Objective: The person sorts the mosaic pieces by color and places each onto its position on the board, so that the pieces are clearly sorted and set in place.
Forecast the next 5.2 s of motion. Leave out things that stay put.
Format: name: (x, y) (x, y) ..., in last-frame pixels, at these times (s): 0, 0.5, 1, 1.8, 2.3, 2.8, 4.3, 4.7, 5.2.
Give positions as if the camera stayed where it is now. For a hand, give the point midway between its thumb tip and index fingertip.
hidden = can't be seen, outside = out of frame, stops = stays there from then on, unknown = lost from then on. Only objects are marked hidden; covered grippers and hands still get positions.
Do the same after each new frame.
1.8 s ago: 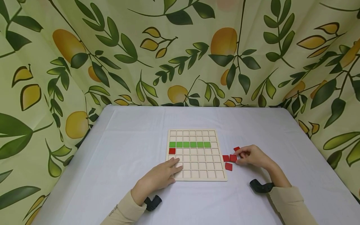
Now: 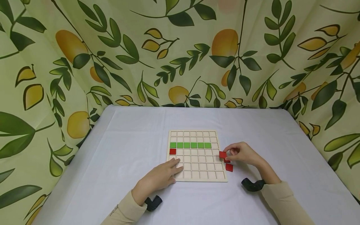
red square mosaic tile: (223, 154) (218, 154) (214, 154) (208, 153) (205, 153) (201, 153) (190, 153) (187, 152) (183, 151)
right hand: (227, 158) (223, 157) (219, 157) (213, 156) (209, 156) (204, 156) (193, 156) (190, 155) (186, 153)

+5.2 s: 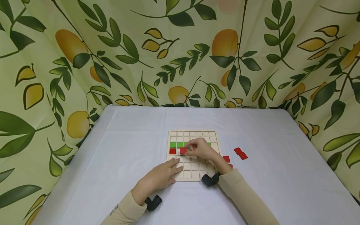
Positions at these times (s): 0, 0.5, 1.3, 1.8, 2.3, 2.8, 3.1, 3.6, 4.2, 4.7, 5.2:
right hand: (186, 153) (184, 153) (182, 153) (182, 153) (183, 154) (187, 157) (190, 159) (194, 160) (201, 161) (208, 162) (213, 162)

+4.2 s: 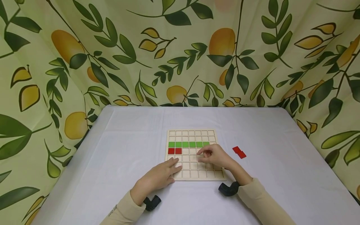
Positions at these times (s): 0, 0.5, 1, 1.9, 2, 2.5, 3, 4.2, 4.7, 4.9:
right hand: (199, 160) (206, 161) (211, 161) (219, 162) (220, 163) (225, 164) (228, 164) (231, 161) stops

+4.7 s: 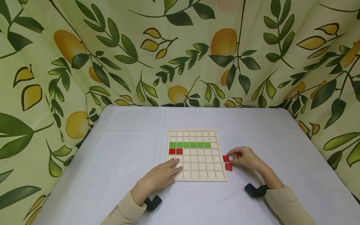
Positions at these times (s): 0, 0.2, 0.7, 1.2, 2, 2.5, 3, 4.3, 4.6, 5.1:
red square mosaic tile: (226, 159) (226, 159) (226, 158) (227, 157) (224, 155) (220, 155) (215, 155) (204, 154) (203, 154) (198, 153)
right hand: (232, 161) (232, 161) (232, 161) (233, 159) (230, 158) (226, 158) (221, 158) (209, 157) (208, 156) (202, 156)

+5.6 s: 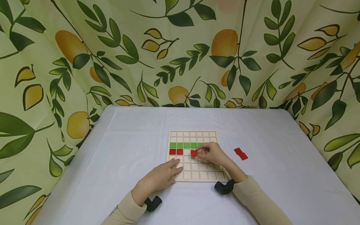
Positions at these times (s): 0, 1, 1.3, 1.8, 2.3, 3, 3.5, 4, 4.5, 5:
red square mosaic tile: (194, 153) (189, 153) stops
right hand: (198, 156) (193, 154) (191, 154) (190, 153) (190, 153) (190, 153) (190, 153) (193, 154) (200, 156) (205, 156)

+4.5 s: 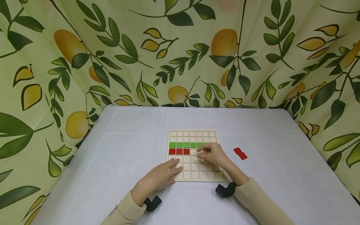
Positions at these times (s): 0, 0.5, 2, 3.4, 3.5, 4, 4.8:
right hand: (199, 156) (204, 156) (221, 161) (231, 167) stops

